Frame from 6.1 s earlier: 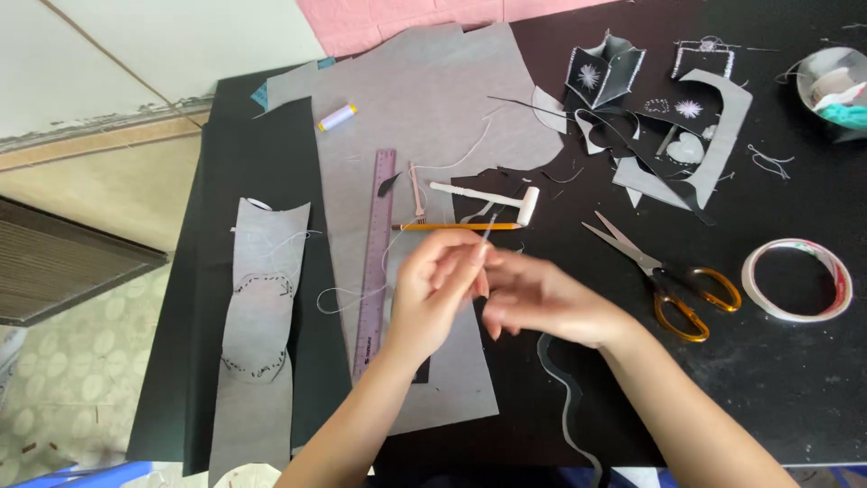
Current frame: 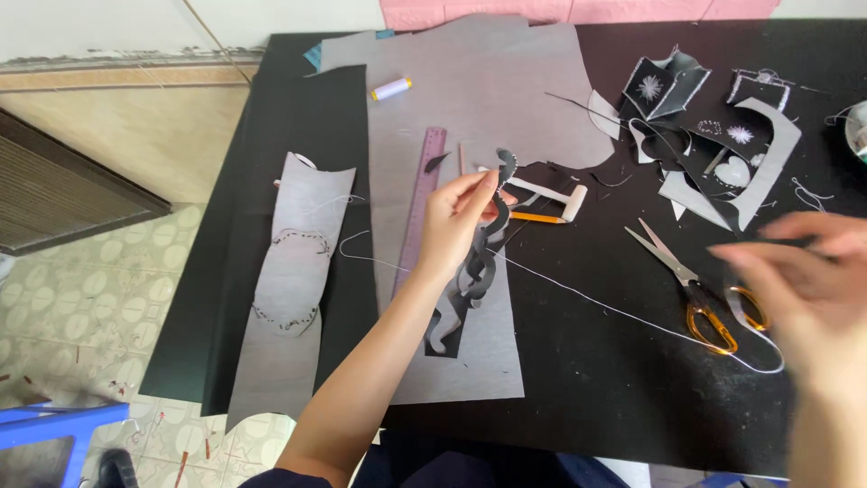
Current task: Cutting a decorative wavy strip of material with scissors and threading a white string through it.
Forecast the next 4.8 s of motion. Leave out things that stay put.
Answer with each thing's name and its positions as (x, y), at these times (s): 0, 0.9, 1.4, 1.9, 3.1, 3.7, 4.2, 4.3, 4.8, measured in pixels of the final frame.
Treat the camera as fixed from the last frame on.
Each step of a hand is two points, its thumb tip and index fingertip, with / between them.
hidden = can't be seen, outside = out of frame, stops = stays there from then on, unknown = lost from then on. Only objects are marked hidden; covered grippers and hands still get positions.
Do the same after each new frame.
wavy black leather strip: (490, 233) (512, 253) (524, 259) stops
sewing needle: hidden (541, 229) (531, 241) (538, 231) (546, 212) stops
left hand: (498, 178)/(500, 173) (521, 199)/(524, 178) (528, 202)/(522, 174) (536, 215)/(527, 187) (535, 214)/(531, 204) stops

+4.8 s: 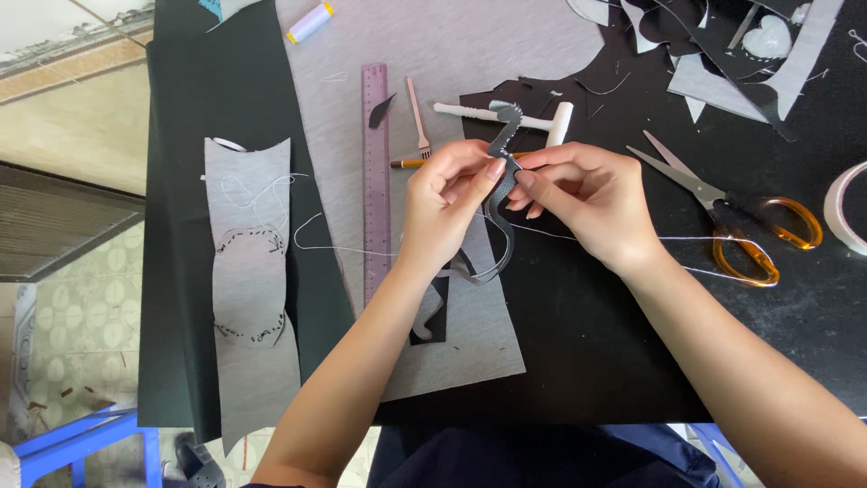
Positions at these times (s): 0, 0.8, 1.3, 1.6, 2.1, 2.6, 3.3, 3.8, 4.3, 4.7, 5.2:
sewing needle: (515, 163) (516, 164) (515, 174) (516, 182) (518, 170) (513, 170) (513, 165) (515, 164) stops
left hand: (501, 165)/(495, 149) (500, 166)/(493, 148) (496, 178)/(498, 169) (493, 182)/(504, 192) (502, 178)/(501, 163) (495, 164)/(490, 150) (500, 165)/(494, 147) (497, 167)/(493, 144) (494, 167)/(490, 146) (493, 169)/(491, 149) (494, 170)/(496, 152)

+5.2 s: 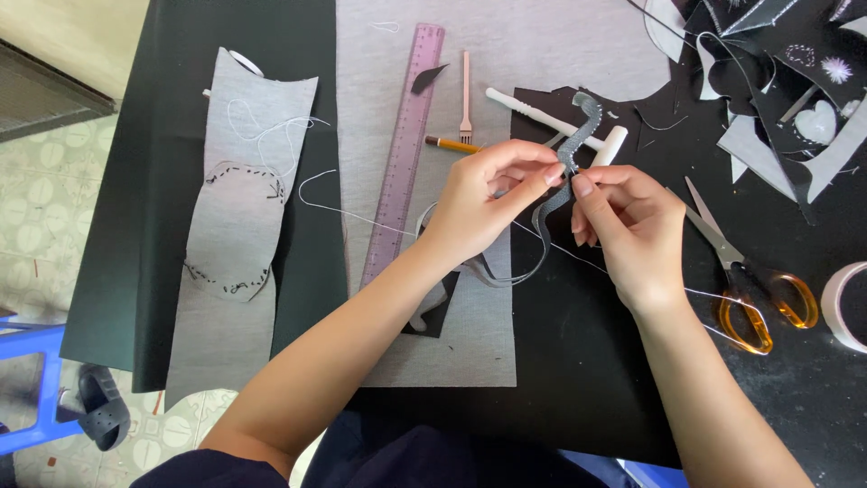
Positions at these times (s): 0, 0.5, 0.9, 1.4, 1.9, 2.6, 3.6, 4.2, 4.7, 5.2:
left hand: (557, 174)/(560, 156) (551, 169)/(555, 151) (549, 165)/(550, 146) (552, 162)/(550, 145) (557, 174)/(554, 142) (549, 167)/(548, 141) (555, 172)/(549, 146) (556, 171)/(554, 147) stops
right hand: (579, 181)/(575, 181) (584, 177)/(578, 175) (591, 174)/(581, 165) (574, 185)/(567, 164) (574, 187)/(566, 170) (576, 186)/(577, 161) (574, 186)/(569, 168) (582, 182)/(573, 169) stops

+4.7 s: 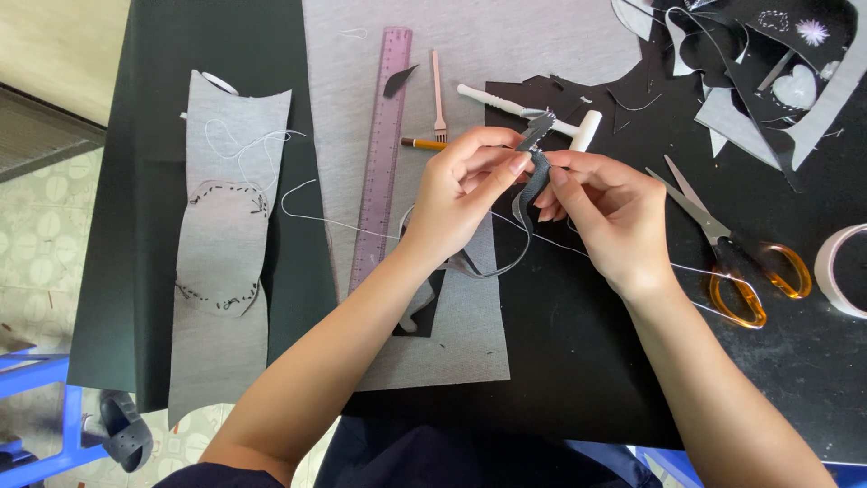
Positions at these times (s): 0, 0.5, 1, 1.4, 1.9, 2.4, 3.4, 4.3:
wavy black leather strip: (522, 206) (521, 207) (520, 208) (521, 208) (526, 209) (541, 194) (502, 203) (501, 221)
sewing needle: (547, 163) (548, 163) (545, 164) (545, 163) hidden hidden (561, 151) (546, 154)
left hand: (523, 161)/(524, 140) (527, 165)/(526, 142) (526, 162)/(525, 139) (526, 162)/(525, 141) (539, 177)/(546, 157) (540, 201)/(559, 196) (515, 158)/(485, 120) (525, 166)/(528, 138)
right hand: (552, 172)/(542, 159) (553, 173)/(545, 163) (554, 177)/(545, 165) (556, 179)/(545, 165) (558, 172)/(546, 163) (561, 183)/(564, 180) (561, 166)/(549, 162) (550, 174)/(539, 165)

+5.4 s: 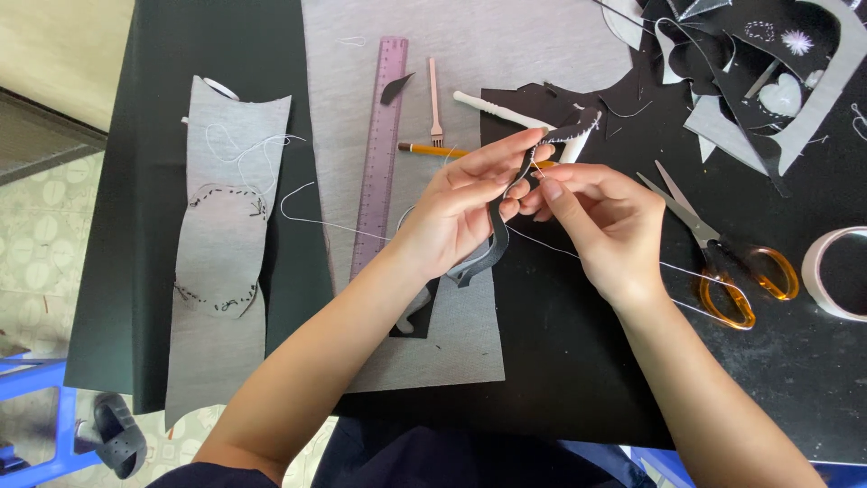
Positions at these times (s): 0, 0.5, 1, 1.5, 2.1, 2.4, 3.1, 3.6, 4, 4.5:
wavy black leather strip: (496, 214) (496, 225) (502, 194) (504, 192) (510, 197) (520, 192) (518, 195) (517, 184) (536, 188) (526, 185)
sewing needle: (538, 168) (532, 178) (532, 180) (534, 180) (533, 179) (532, 185) (531, 195) hidden hidden hidden
left hand: (509, 179)/(533, 134) (504, 184)/(539, 140) (503, 181)/(544, 148) (505, 181)/(546, 146) (512, 190)/(536, 141) (515, 198)/(541, 154) (518, 207)/(547, 160) (517, 190)/(531, 144) (531, 199)/(546, 158) (527, 185)/(533, 143)
right hand: (545, 183)/(540, 172) (540, 192)/(534, 179) (540, 198)/(533, 186) (540, 196)/(534, 186) (544, 183)/(535, 178) (537, 187)/(532, 178) (539, 195)/(537, 192) (523, 193)/(522, 180) (536, 195)/(543, 184) (514, 190)/(519, 178)

